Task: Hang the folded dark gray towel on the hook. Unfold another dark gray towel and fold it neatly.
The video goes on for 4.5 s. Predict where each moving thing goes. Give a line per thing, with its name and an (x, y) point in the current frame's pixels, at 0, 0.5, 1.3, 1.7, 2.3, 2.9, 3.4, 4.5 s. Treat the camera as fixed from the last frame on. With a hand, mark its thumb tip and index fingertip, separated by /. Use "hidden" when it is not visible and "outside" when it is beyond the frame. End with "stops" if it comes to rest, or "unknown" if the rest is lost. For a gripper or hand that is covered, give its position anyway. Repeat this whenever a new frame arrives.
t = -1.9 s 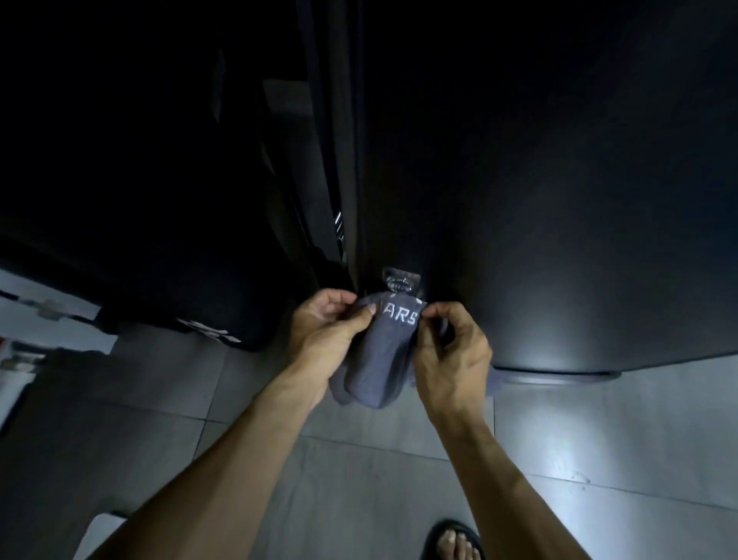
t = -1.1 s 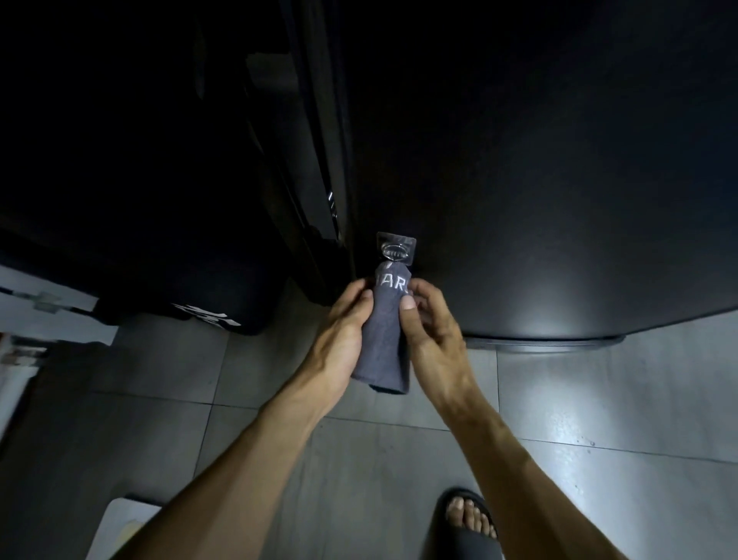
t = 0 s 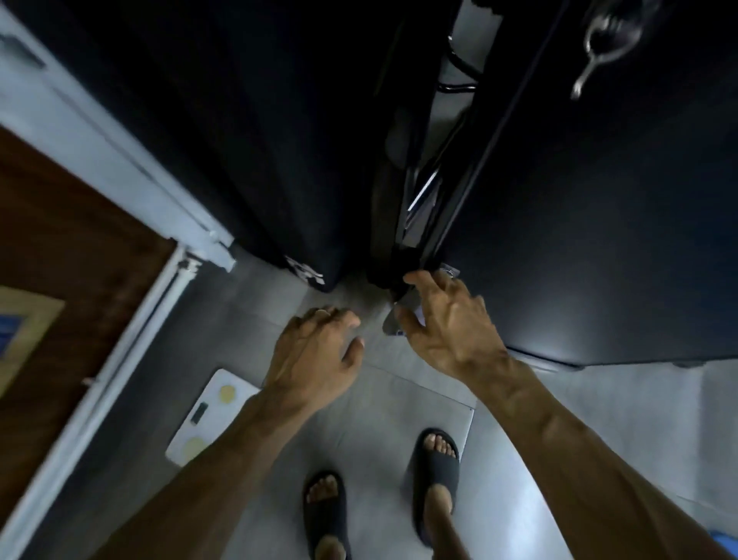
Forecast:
left hand: (358, 338)/(354, 323) outside/(263, 541) unknown
right hand: (399, 305)/(405, 269) (239, 450)/(209, 394) unknown

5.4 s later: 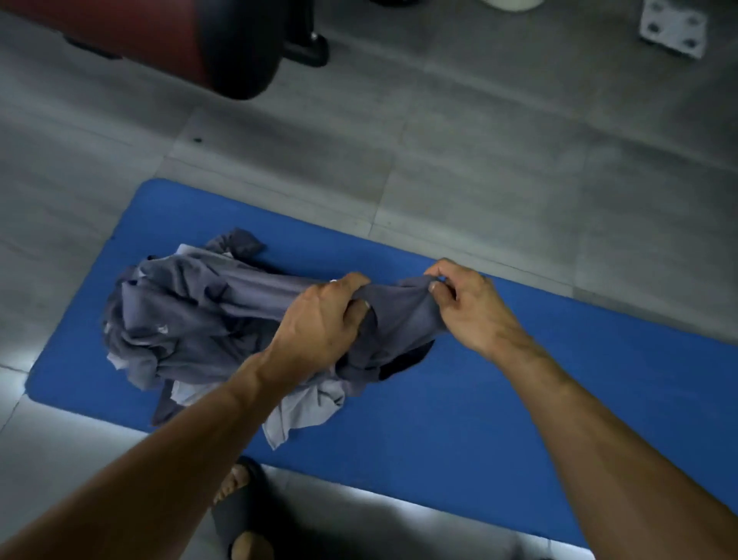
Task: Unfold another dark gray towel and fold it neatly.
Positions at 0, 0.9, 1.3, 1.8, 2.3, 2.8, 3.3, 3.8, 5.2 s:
dark gray towel with barbell logo and white tag: (363, 321) (495, 364) (496, 351) (551, 381) (575, 393) (580, 412) (580, 419) (599, 428) (577, 391)
left hand: (361, 295)/(368, 290) (560, 401)/(581, 373) (574, 422)/(578, 406) (655, 481)/(660, 458) (723, 501)/(710, 494) (692, 444)/(700, 428) (672, 418)/(675, 414) (681, 398)/(674, 380) (561, 338)/(559, 328)
right hand: (433, 278)/(419, 280) (610, 409)/(610, 404) (597, 419)/(593, 416) (703, 495)/(709, 487) outside/(736, 503) (729, 449)/(717, 448) (675, 451)/(679, 446) outside/(733, 412) (627, 338)/(625, 332)

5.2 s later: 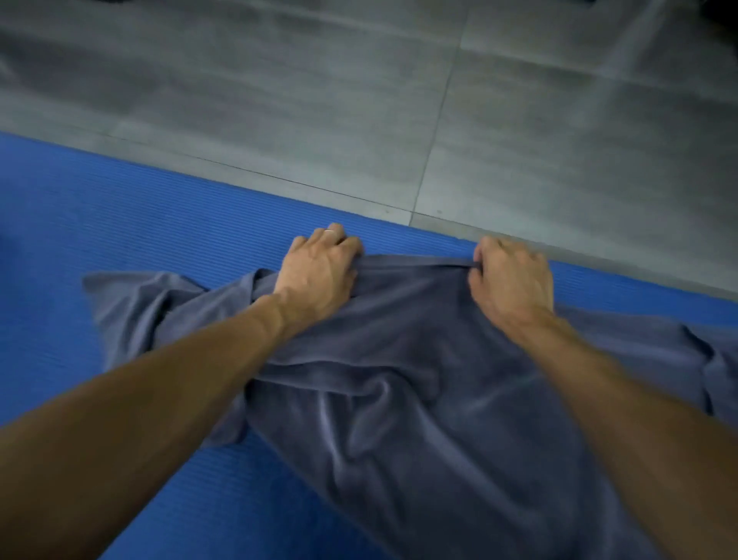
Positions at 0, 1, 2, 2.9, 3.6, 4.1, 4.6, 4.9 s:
dark gray towel with barbell logo and white tag: (427, 393) (350, 358) (293, 374) (339, 387) stops
left hand: (353, 271)/(354, 256) (72, 348)/(73, 355) outside (47, 303)/(30, 263) (145, 307)/(141, 273) (266, 286)/(268, 248) (305, 301)/(299, 260) (332, 384)/(341, 330)
right hand: (483, 268)/(481, 259) (206, 224)/(201, 242) (44, 262)/(57, 257) (81, 226)/(100, 197) (213, 232)/(233, 205) (304, 276)/(322, 253) (351, 377)/(378, 345) (451, 464)/(491, 432)

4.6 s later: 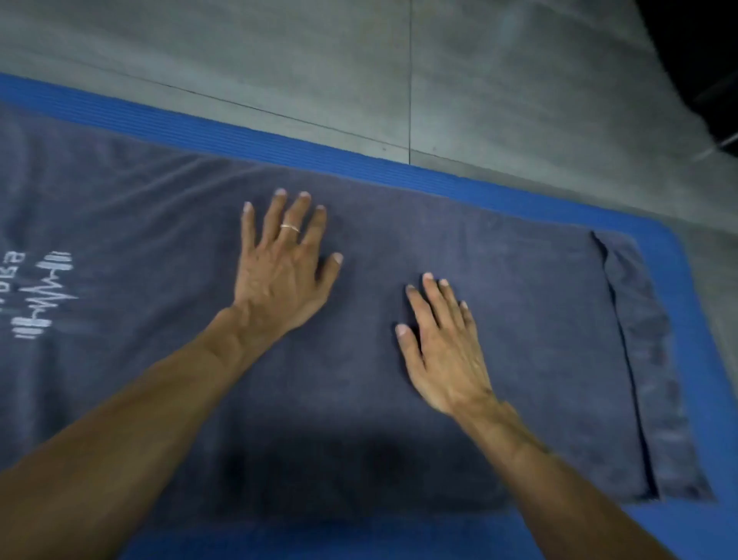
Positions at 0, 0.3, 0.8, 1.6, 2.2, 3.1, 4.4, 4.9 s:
dark gray towel with barbell logo and white tag: (334, 346) (334, 346) (334, 346) (334, 346) (438, 339) (435, 342) (257, 329) (257, 324)
left hand: (340, 255)/(316, 209) (379, 335)/(374, 280) (560, 408)/(555, 351) (644, 329)/(643, 300) (649, 291)/(680, 285) (632, 281)/(632, 281) outside outside
right hand: (402, 324)/(408, 290) (497, 381)/(518, 348) (602, 440)/(612, 405) (708, 433)/(718, 432) (698, 436)/(708, 426) (694, 451)/(689, 450) outside outside

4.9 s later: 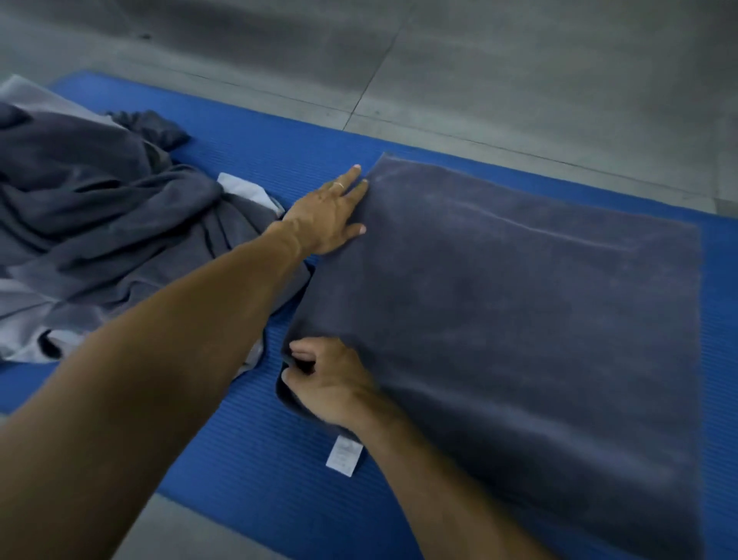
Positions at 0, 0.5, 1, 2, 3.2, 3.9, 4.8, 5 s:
dark gray towel with barbell logo and white tag: (507, 346) (518, 348) (502, 347) (501, 341) (538, 351) (583, 372) (499, 352) (479, 340)
left hand: (363, 225)/(363, 177) (325, 417)/(328, 396) (447, 458)/(446, 417) (618, 414)/(591, 354) (712, 470)/(677, 444) outside/(731, 517) (406, 349)/(402, 374) (371, 338)/(366, 353)
right hand: (291, 367)/(293, 350) (417, 461)/(420, 452) (522, 519)/(516, 490) (693, 378)/(683, 335) (725, 325)/(694, 276) outside (480, 196)/(474, 189) (444, 207)/(441, 186)

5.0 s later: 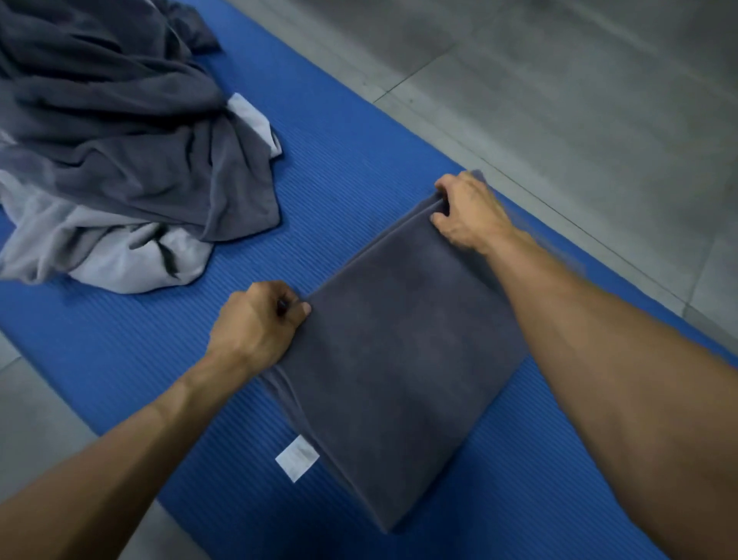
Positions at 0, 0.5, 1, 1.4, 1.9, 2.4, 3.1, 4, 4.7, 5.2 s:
dark gray towel with barbell logo and white tag: (409, 341) (414, 329) (414, 329) (414, 329) (426, 337) (496, 418) (490, 454) (469, 400) (460, 395) (460, 395)
left hand: (310, 301)/(299, 313) (403, 322)/(377, 266) (417, 339)/(380, 260) (487, 412)/(454, 329) (467, 452)/(473, 351) (420, 503)/(415, 454) (462, 462)/(464, 474) (502, 435)/(496, 387) (489, 439)/(473, 347) (383, 403)/(371, 326)
right hand: (434, 209)/(439, 189) (417, 251)/(415, 219) (464, 297)/(464, 257) (506, 331)/(510, 289) (575, 306)/(599, 321) (653, 522)/(686, 508) (609, 531)/(618, 546) (579, 386)/(568, 359) (624, 414)/(643, 371) (538, 419)/(566, 376)

